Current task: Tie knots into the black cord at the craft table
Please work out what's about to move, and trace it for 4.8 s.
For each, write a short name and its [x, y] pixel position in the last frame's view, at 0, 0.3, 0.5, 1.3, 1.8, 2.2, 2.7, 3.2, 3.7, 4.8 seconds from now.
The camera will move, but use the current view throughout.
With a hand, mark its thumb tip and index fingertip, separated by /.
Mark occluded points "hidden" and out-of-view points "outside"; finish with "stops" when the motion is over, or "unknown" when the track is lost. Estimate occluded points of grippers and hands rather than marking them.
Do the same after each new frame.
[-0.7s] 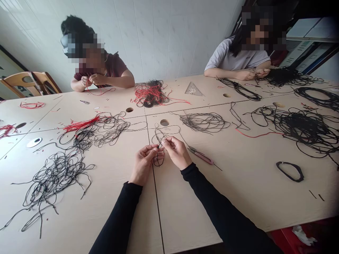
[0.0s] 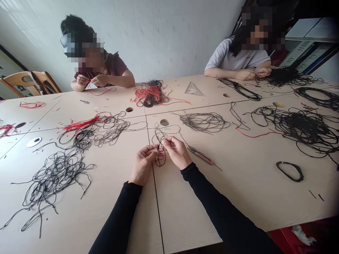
black knotted cord: [160, 150] [160, 150] [160, 150] [159, 150] [158, 150] [159, 151] [145, 145] [151, 145] [158, 147] [157, 149]
left hand: [160, 150]/[159, 146] [160, 150]/[159, 146] [160, 150]/[159, 146] [156, 145]/[156, 149] [155, 145]/[154, 148] [159, 147]/[159, 149] [139, 141]/[137, 146] [151, 144]/[149, 145] [160, 148]/[157, 151] [154, 145]/[153, 150]
right hand: [162, 140]/[163, 144] [162, 140]/[163, 144] [162, 141]/[163, 144] [162, 139]/[162, 144] [164, 139]/[166, 143] [162, 140]/[163, 146] [185, 130]/[186, 128] [168, 140]/[164, 130] [160, 141]/[160, 149] [158, 147]/[158, 152]

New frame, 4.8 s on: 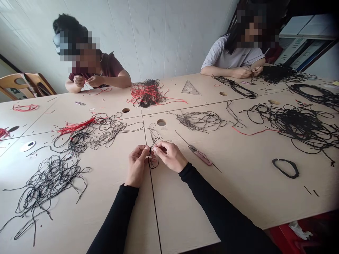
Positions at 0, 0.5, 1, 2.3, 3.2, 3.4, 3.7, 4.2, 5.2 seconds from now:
black knotted cord: [153, 150] [148, 147] [146, 145] [144, 146] [144, 146] [144, 147] [145, 146] stops
pink thread snips: [200, 156] [198, 155] [196, 154] [201, 159] [186, 136] [190, 129] [159, 146] [145, 150] [148, 151]
short black cord piece: [182, 138] [182, 138] [182, 138] [190, 155] [180, 130] [183, 125] hidden hidden hidden
left hand: [150, 146]/[149, 151] [142, 144]/[143, 148] [141, 144]/[141, 147] [140, 145]/[140, 147] [141, 145]/[141, 146] [142, 145]/[141, 146] [142, 145]/[141, 146] [144, 145]/[144, 146] [148, 147]/[147, 148]
right hand: [154, 148]/[155, 153] [175, 139]/[174, 132] [196, 157]/[197, 151] [204, 157]/[209, 165] [186, 133]/[186, 138] [191, 127]/[190, 134] [161, 138]/[159, 151] [148, 143]/[148, 156] [146, 144]/[151, 154]

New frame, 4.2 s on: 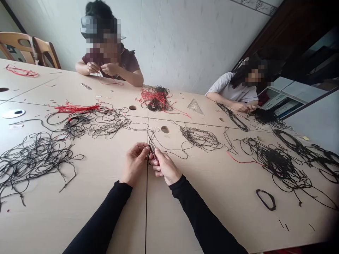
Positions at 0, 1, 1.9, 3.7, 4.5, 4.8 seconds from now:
pink thread snips: [154, 152] [155, 153] [164, 173] hidden [148, 155] [136, 140]
thin black thread: hidden hidden [168, 148] [183, 156] [183, 158] [188, 165]
left hand: [151, 146]/[149, 147] [153, 149]/[151, 149] [145, 142]/[143, 146] unknown
right hand: [153, 145]/[151, 158] [152, 145]/[154, 157] [181, 153]/[180, 151] [161, 170]/[159, 170] [203, 154]/[197, 150] [205, 172]/[199, 174]

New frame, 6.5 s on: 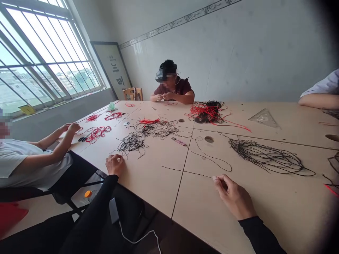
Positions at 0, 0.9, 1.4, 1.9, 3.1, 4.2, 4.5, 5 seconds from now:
thin black thread: [212, 169] [207, 166] [210, 169] [209, 168] [213, 157] [213, 154] [203, 149] [212, 156]
black knotted cord: hidden [123, 146] [117, 129] hidden [199, 172] [197, 162] [194, 151] [197, 150]
left hand: [122, 157]/[122, 157] [120, 142]/[120, 142] [108, 110]/[108, 110] unknown
right hand: [214, 177]/[219, 187] [210, 180]/[215, 187] [211, 181]/[216, 187] [217, 177]/[221, 183] [201, 157]/[199, 156] [194, 157]/[195, 158] [211, 151]/[214, 161] [239, 147]/[240, 156]

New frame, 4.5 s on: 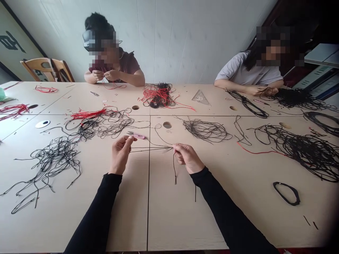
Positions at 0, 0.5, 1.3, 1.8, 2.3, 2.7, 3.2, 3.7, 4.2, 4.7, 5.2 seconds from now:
thin black thread: [165, 143] [174, 147] [168, 144] [179, 145] stops
black knotted cord: [156, 149] [159, 146] [169, 148] [161, 150] [155, 158] [158, 159] stops
left hand: [134, 136]/[137, 142] [122, 134]/[125, 139] [151, 133]/[157, 137] [162, 143]/[168, 146] [154, 139]/[157, 141] [156, 140]/[159, 142] [157, 140]/[163, 143] [161, 143]/[163, 147] [158, 142]/[160, 143] [158, 142]/[160, 144] [161, 144]/[162, 147]
right hand: [174, 143]/[177, 153] [196, 133]/[197, 140] [180, 139]/[177, 141] [163, 151]/[162, 157] [163, 150]/[159, 154] [160, 151]/[156, 154] [159, 152]/[158, 156] [161, 150]/[158, 156] [159, 151]/[162, 161] [161, 151]/[159, 158] [163, 148]/[160, 154]

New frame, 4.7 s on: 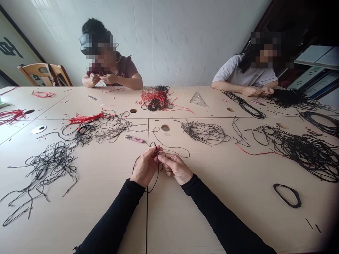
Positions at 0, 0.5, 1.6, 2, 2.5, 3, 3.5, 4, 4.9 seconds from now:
thin black thread: [175, 149] [176, 149] [169, 162] [167, 155] [166, 150] [166, 150] [176, 149] stops
left hand: [156, 146]/[159, 148] [159, 148]/[161, 151] [161, 149]/[163, 154] [161, 149]/[164, 154] [157, 145]/[158, 150] [162, 148]/[162, 149] [163, 149]/[160, 144] [164, 149]/[159, 146] [163, 149]/[159, 151]
right hand: [159, 155]/[157, 162] [161, 152]/[159, 158] [175, 146]/[170, 146] [177, 145]/[173, 147] [177, 149]/[176, 155] [170, 149]/[170, 138] [163, 154]/[159, 152] [162, 154]/[159, 154] [160, 155]/[159, 157]

